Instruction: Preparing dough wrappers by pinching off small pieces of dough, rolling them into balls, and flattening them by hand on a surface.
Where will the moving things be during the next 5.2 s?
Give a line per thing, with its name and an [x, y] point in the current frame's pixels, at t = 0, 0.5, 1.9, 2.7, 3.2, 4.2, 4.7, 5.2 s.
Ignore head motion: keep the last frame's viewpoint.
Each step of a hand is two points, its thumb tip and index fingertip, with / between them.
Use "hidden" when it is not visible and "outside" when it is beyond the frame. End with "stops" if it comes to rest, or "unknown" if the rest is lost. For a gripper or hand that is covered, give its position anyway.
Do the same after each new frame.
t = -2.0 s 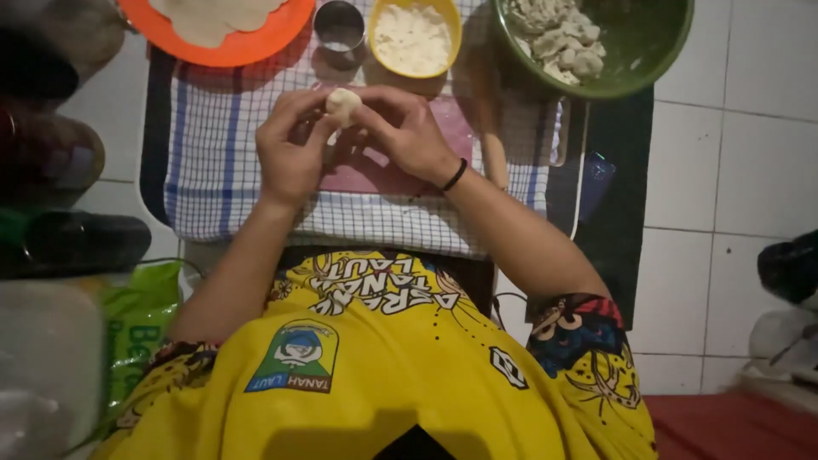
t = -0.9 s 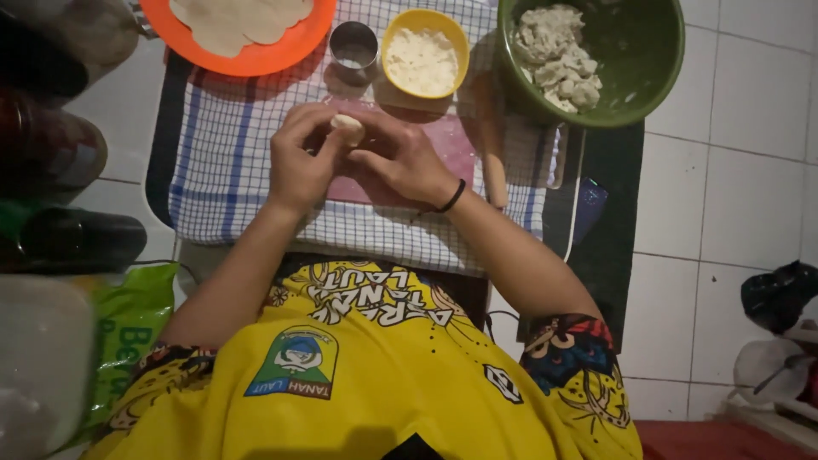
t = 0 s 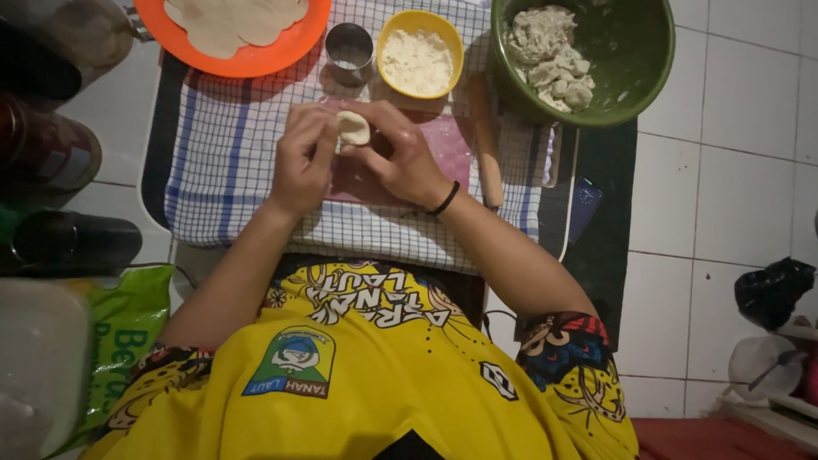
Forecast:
small piece of white dough: [353, 128] [369, 118] hidden [368, 130] [365, 133] [365, 127] [369, 124] [373, 121]
left hand: [336, 122]/[352, 130] [312, 113]/[336, 109] [327, 112]/[340, 110] [326, 112]/[340, 118] [319, 109]/[338, 113] [312, 108]/[328, 100] [315, 108]/[333, 103] [322, 112]/[336, 107]
right hand: [340, 150]/[341, 110] [353, 134]/[346, 99] [351, 140]/[337, 131] [348, 143]/[335, 99] [349, 139]/[326, 123] [340, 140]/[339, 110] [358, 132]/[340, 128] [369, 116]/[394, 166]

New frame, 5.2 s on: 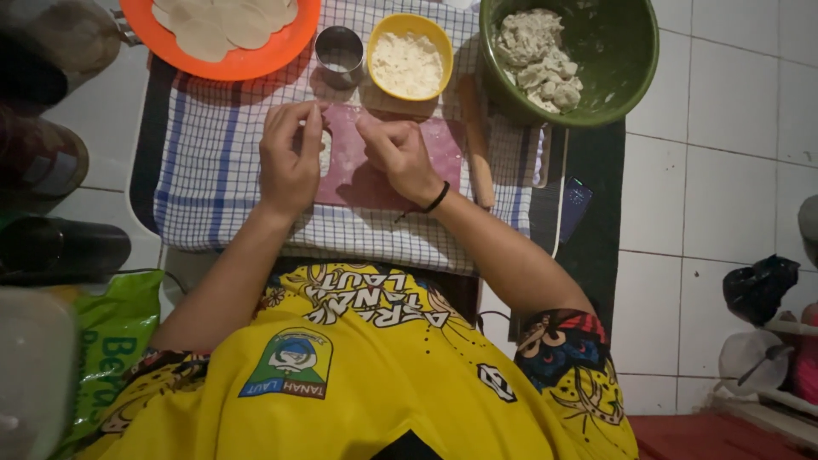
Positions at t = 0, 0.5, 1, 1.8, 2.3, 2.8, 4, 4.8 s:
small piece of white dough: [366, 124] [357, 126] [379, 129] [359, 122] [358, 129] hidden [366, 154] [352, 147]
right hand: [361, 119]/[387, 168] [346, 138]/[330, 115] [348, 131]/[344, 115] [334, 142]/[326, 110] [348, 139]/[330, 111] [351, 140]/[361, 172] [339, 154]/[345, 162] [329, 162]/[332, 143]

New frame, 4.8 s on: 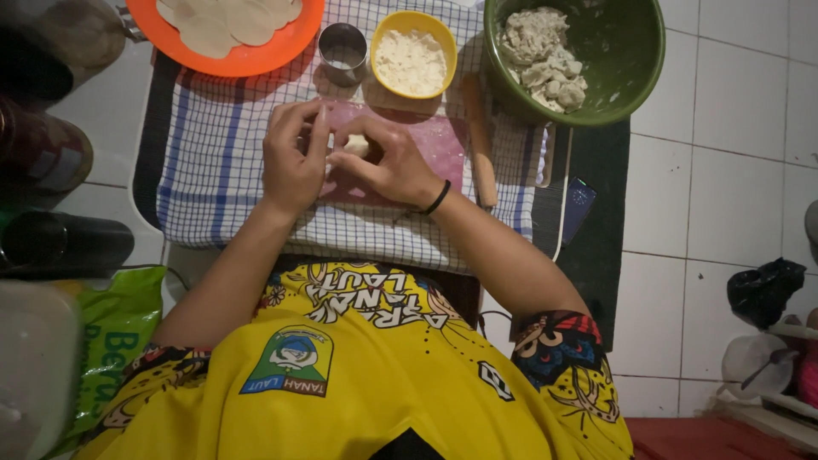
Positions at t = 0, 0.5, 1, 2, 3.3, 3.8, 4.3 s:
small piece of white dough: [357, 146] [365, 155] [363, 161] [363, 120] [349, 131] [365, 152] [375, 152]
right hand: [333, 160]/[336, 141] [333, 163]/[352, 155] [335, 159]/[335, 163] [349, 135]/[358, 79] [331, 143]/[328, 110] [334, 157]/[346, 154] [348, 140]/[356, 161]

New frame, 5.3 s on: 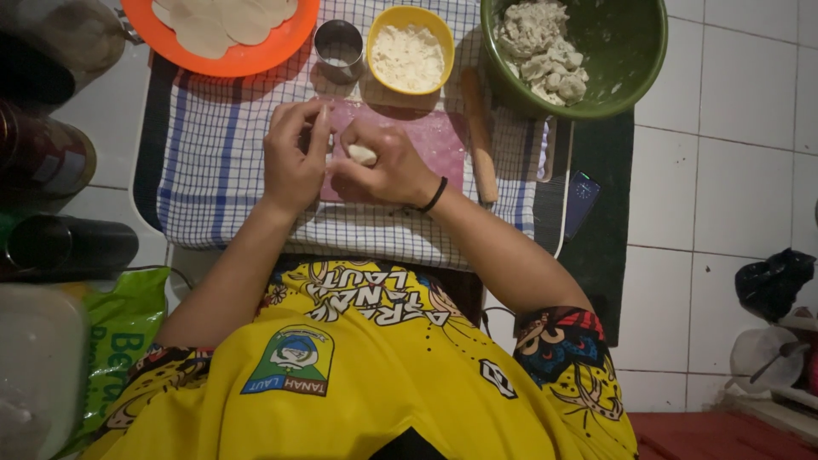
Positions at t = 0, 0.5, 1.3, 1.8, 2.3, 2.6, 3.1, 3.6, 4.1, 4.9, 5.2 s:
small piece of white dough: [362, 153] [369, 152] [363, 147] [368, 151] [359, 146] [360, 155] [351, 135] [362, 150] [357, 141] [347, 141] [352, 132]
right hand: [327, 162]/[342, 152] [340, 143]/[346, 159] [328, 160]/[349, 145] [343, 141]/[352, 160] [329, 156]/[333, 139] [335, 156]/[340, 155] [341, 140]/[322, 126] [332, 151]/[334, 137] [335, 155]/[336, 142] [347, 145]/[349, 160] [331, 141]/[319, 109]

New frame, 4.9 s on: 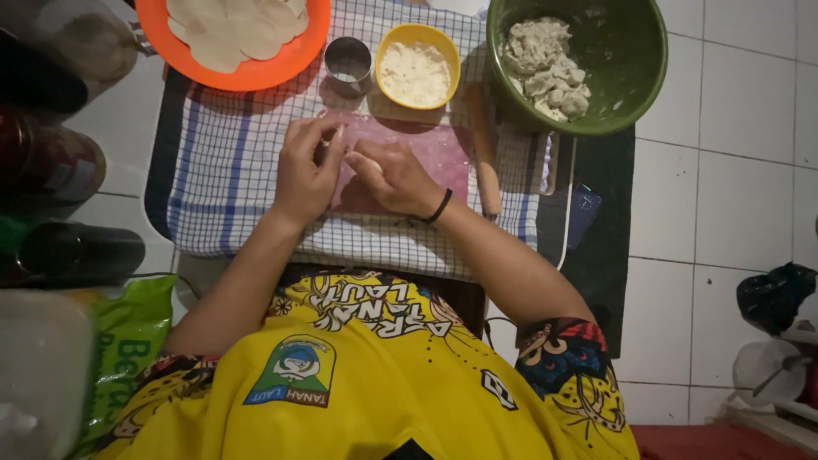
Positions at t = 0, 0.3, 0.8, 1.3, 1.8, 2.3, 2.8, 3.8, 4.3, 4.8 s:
small piece of white dough: [353, 155] [358, 146] [360, 153] [362, 159] [351, 155] [362, 156] [363, 140] [364, 158] [371, 162] [367, 155]
right hand: [353, 159]/[355, 172] [338, 154]/[327, 124] [346, 165]/[348, 168] [330, 170]/[327, 137] [348, 157]/[353, 172] [337, 165]/[339, 148] [351, 144]/[330, 140] [343, 164]/[356, 169] [342, 166]/[352, 155] [349, 150]/[336, 129]

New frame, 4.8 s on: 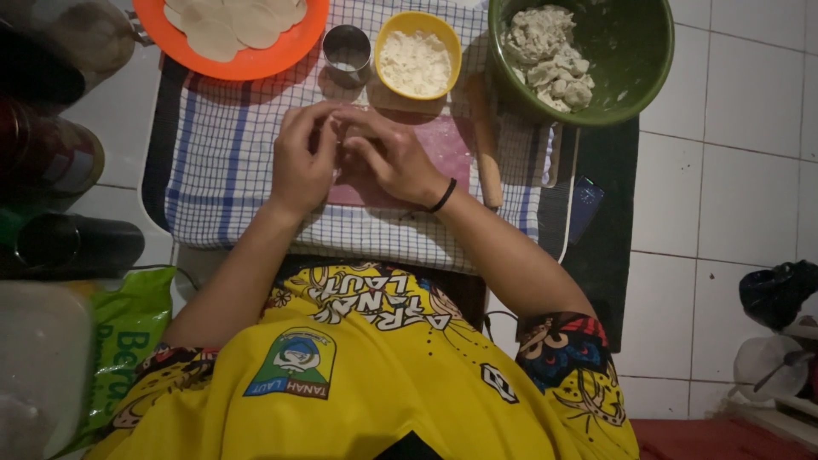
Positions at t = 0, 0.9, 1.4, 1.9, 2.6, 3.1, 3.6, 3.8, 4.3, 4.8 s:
small piece of white dough: [366, 145] [357, 131] [364, 116] [349, 123] [359, 129] [361, 120] [359, 133] hidden hidden hidden
right hand: [348, 140]/[334, 118] [348, 140]/[338, 129] [347, 134]/[340, 98] [356, 122]/[331, 113] [343, 139]/[340, 117] [350, 150]/[343, 100] [357, 127]/[343, 126] [352, 131]/[341, 133] [348, 141]/[338, 127] [344, 151]/[337, 135]

